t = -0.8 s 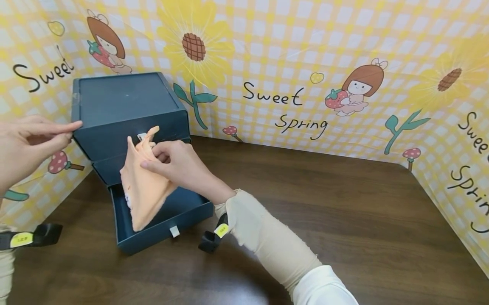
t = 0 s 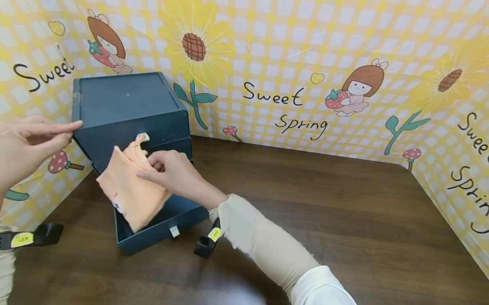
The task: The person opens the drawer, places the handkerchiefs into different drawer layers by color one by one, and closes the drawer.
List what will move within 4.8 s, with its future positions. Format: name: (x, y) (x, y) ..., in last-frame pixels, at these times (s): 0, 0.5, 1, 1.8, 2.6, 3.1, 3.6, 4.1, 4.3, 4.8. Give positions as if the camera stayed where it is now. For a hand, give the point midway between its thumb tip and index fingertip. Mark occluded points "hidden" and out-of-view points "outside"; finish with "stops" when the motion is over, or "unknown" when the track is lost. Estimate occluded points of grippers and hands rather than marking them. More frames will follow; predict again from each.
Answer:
peach folded handkerchief: (133, 186) (141, 191) (158, 195) (160, 197) (160, 203) stops
right hand: (135, 173) (152, 184) (159, 190) (172, 194) (171, 195) (175, 191) (179, 194) (185, 190) stops

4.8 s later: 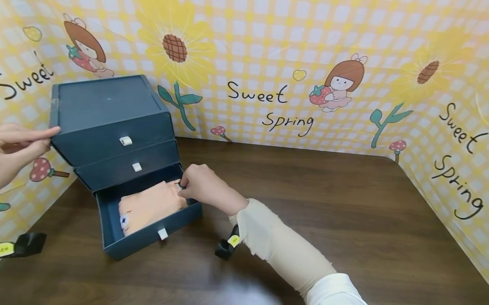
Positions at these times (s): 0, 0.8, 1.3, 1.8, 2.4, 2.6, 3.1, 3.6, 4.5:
peach folded handkerchief: (151, 207) (151, 207) (151, 207) (151, 207) (151, 207) (151, 207) (151, 207) (151, 207) (147, 197)
right hand: (173, 193) (186, 207) (183, 221) (169, 232) (158, 239) (157, 238) (157, 241) (156, 238) (156, 228)

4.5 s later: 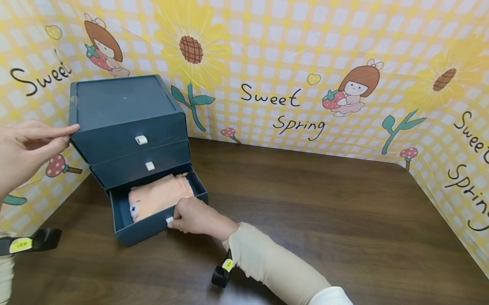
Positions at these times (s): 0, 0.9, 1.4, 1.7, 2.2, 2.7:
peach folded handkerchief: (159, 196) (154, 186) (152, 182) (151, 180) hidden hidden
dark teal drawer with white pull tab: (158, 208) (154, 198) (152, 193) (152, 191) (151, 187) (150, 185)
right hand: (168, 227) (162, 213) (159, 206) (157, 202) (155, 196) (153, 192)

